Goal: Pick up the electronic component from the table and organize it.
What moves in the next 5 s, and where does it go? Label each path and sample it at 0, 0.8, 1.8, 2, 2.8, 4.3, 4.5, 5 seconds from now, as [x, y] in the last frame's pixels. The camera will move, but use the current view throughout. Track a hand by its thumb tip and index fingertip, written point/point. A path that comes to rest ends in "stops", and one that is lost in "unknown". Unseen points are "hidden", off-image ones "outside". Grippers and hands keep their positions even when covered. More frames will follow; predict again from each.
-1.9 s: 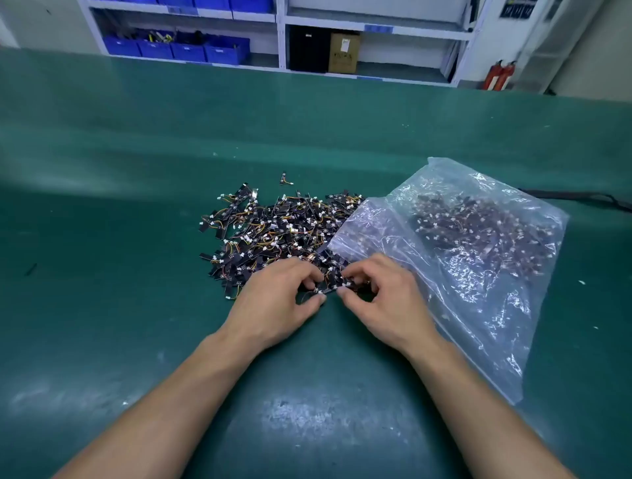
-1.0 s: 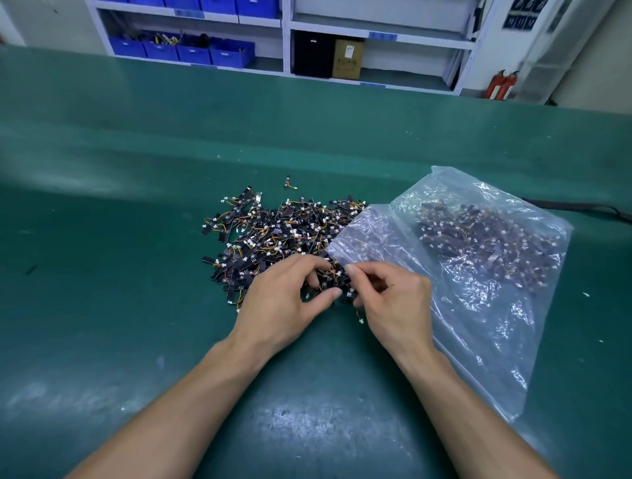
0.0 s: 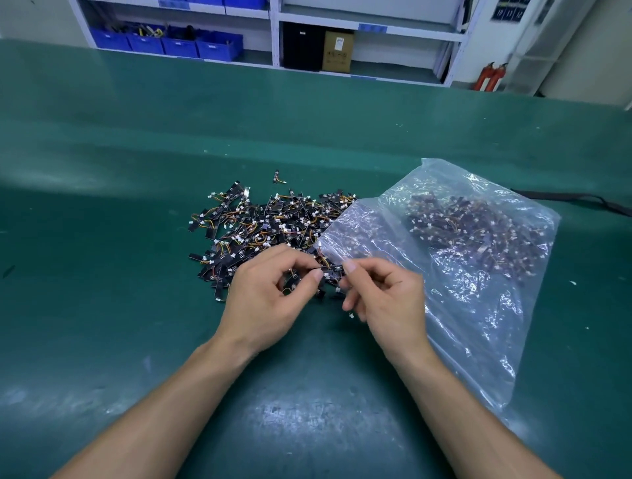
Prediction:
clear plastic zip bag of components: [462, 261] [462, 261] [463, 232] [446, 231] [439, 240] stops
right hand: [344, 261]/[341, 271] [345, 272]/[344, 271] [378, 204]/[373, 202] [348, 206]/[343, 207] [334, 276]/[333, 281] stops

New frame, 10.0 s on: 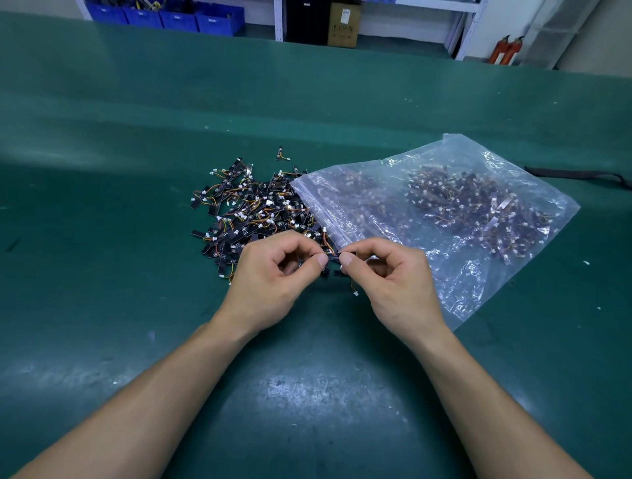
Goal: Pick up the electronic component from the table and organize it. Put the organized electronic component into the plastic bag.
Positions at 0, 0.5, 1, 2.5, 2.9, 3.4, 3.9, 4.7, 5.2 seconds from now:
small black wired electronic component: [334, 257] [334, 255] [338, 252] [406, 237] hidden hidden hidden hidden hidden
left hand: [323, 257]/[321, 263] [323, 256]/[323, 261] [321, 256]/[321, 260] [407, 217]/[402, 203] [314, 240]/[321, 229] [319, 273]/[305, 268] [308, 276]/[300, 267] [312, 289]/[302, 256] [320, 269]/[317, 261]
right hand: [343, 254]/[341, 258] [341, 253]/[342, 259] [357, 273]/[369, 243] [433, 212]/[432, 206] [383, 244]/[383, 232] [314, 296]/[324, 300] [322, 284]/[328, 291] [327, 281]/[333, 289] [329, 282]/[334, 278]

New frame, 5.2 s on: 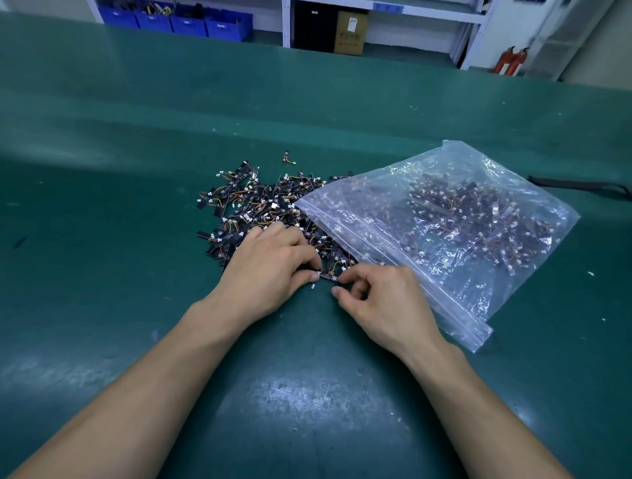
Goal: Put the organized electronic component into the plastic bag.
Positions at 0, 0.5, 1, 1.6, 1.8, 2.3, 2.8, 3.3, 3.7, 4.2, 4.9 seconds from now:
small black wired electronic component: [329, 277] [330, 273] [341, 262] stops
left hand: [323, 272]/[321, 265] [319, 267]/[314, 267] [327, 262]/[327, 265] [321, 252]/[329, 266] [330, 258]/[327, 271] [329, 257]/[328, 267] [333, 258]/[329, 267] [325, 257]/[326, 267] [331, 260]/[329, 268] [328, 260]/[326, 269] [333, 261]/[330, 265]
right hand: [333, 287]/[337, 282] [333, 277]/[338, 274] [348, 264]/[348, 272] [349, 258]/[348, 269] [346, 258]/[346, 269] [346, 258]/[344, 271] [347, 258]/[346, 271] [348, 253]/[341, 267] [347, 259]/[346, 271] [346, 260]/[344, 271] [338, 266]/[336, 279]

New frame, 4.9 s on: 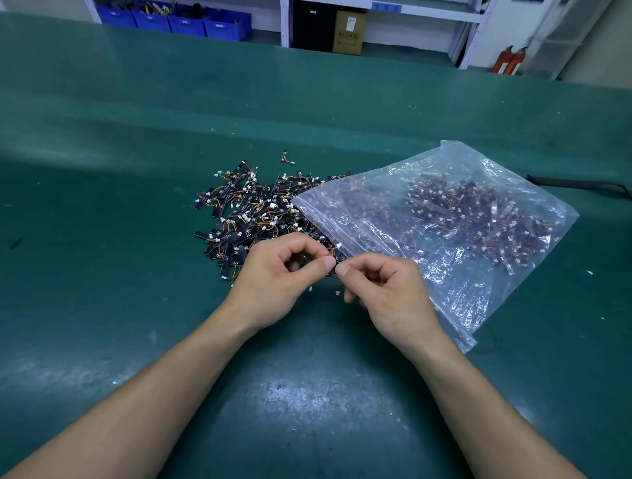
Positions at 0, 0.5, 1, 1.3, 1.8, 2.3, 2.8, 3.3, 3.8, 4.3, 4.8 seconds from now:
right hand: [336, 266]/[335, 279] [342, 258]/[340, 270] [344, 260]/[340, 271] [342, 257]/[341, 271] [344, 257]/[340, 269] [344, 260]/[343, 268] [344, 258]/[343, 270] [351, 254]/[343, 267] [345, 259]/[343, 270] [343, 260]/[345, 257] [342, 263]/[342, 252]

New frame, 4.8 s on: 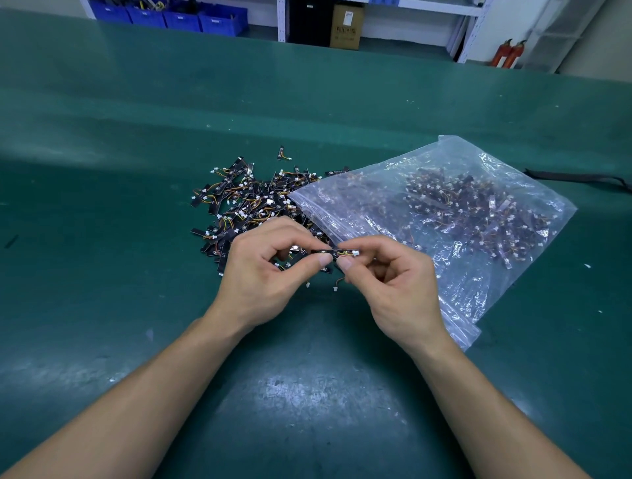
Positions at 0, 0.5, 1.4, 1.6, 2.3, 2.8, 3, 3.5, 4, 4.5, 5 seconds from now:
left hand: [325, 251]/[323, 249] [326, 256]/[322, 251] [321, 249]/[323, 249] [322, 251]/[325, 250] [322, 255]/[322, 263] [322, 254]/[320, 264] [322, 256]/[322, 266] [322, 256]/[321, 266] [322, 256]/[319, 267] [318, 254]/[318, 264] [312, 242]/[311, 252]
right hand: [339, 258]/[339, 247] [340, 255]/[341, 248] [345, 252]/[342, 249] [344, 252]/[341, 259] [344, 254]/[340, 267] [345, 254]/[340, 268] [344, 254]/[338, 268] [341, 255]/[338, 268] [345, 255]/[339, 268] [343, 256]/[335, 259] [349, 279]/[365, 254]

